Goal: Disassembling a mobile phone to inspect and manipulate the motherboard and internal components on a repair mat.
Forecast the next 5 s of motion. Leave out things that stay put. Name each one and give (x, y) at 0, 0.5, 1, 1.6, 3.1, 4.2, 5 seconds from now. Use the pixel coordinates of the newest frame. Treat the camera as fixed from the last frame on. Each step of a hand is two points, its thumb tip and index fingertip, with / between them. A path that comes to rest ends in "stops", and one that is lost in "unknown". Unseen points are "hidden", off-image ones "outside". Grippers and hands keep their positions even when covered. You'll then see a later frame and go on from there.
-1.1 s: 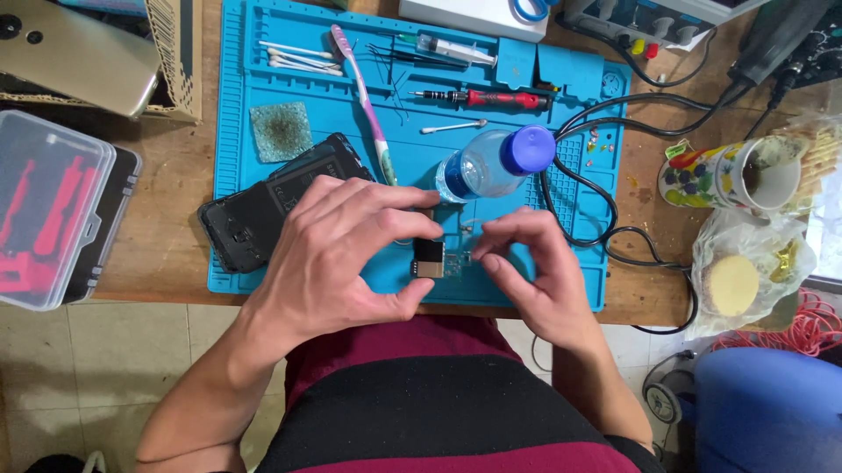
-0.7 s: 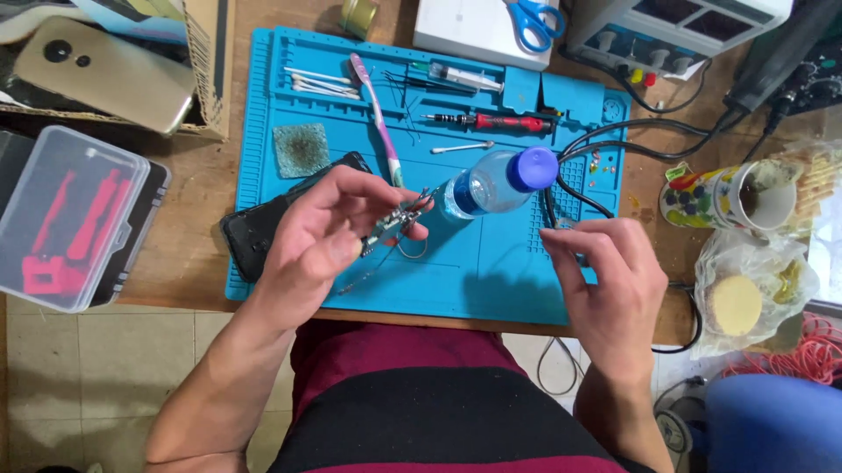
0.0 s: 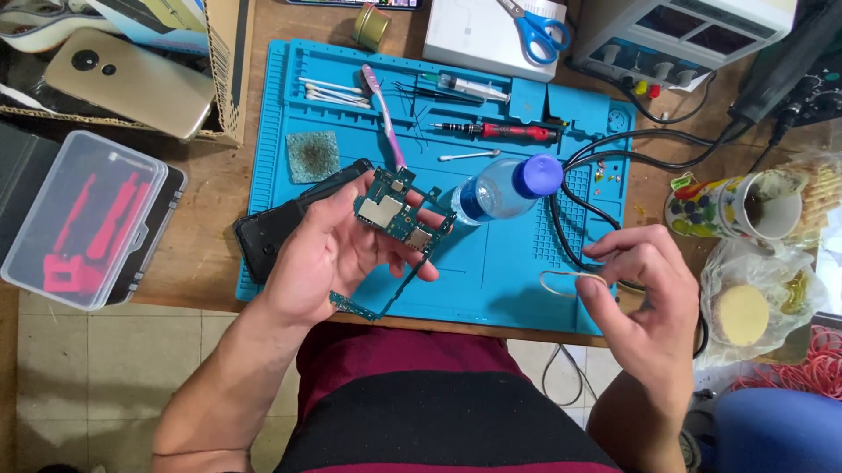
green phone motherboard: (399, 215) (415, 222) (420, 221) (415, 212) (450, 283) (475, 268) (510, 234)
tan rubber band: (570, 281) (576, 264) (553, 257) (537, 275) (525, 273) (552, 267) (566, 266)
left hand: (354, 186)/(416, 199) (362, 194)/(399, 198) (362, 201)/(410, 189) (373, 190)/(444, 199) (421, 241)/(447, 266) (410, 302)/(437, 259) (495, 262)/(479, 196)
right hand: (583, 273)/(602, 289) (591, 273)/(573, 281) (532, 275)/(532, 268) (576, 272)/(545, 267) (495, 290)/(512, 287) (517, 276)/(542, 279) (523, 264)/(548, 271)

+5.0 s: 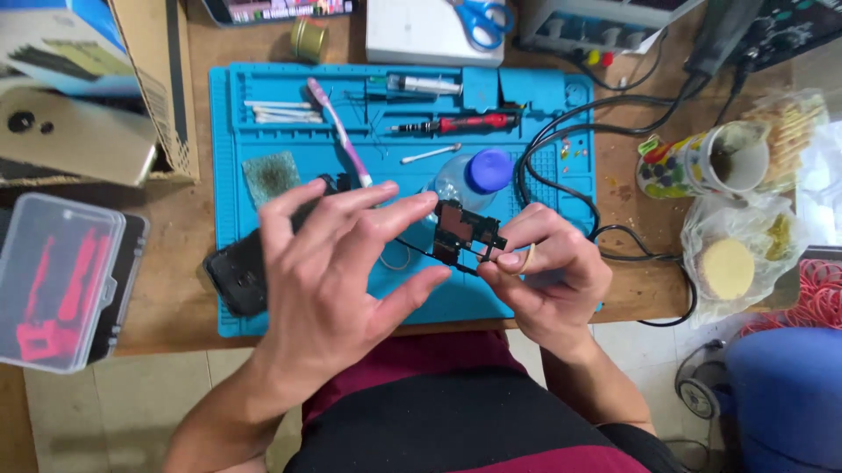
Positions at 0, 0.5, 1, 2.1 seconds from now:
green phone motherboard: (464, 236) (438, 213) (423, 211) (408, 218)
tan rubber band: (526, 259) (521, 242) (453, 264) (475, 247)
left hand: (451, 269)/(425, 205) (430, 221)/(399, 189) (414, 213)/(397, 178) (418, 227)/(408, 211)
right hand: (486, 263)/(509, 267) (515, 258)/(509, 250) (448, 273)/(479, 240) (469, 244)/(490, 243)

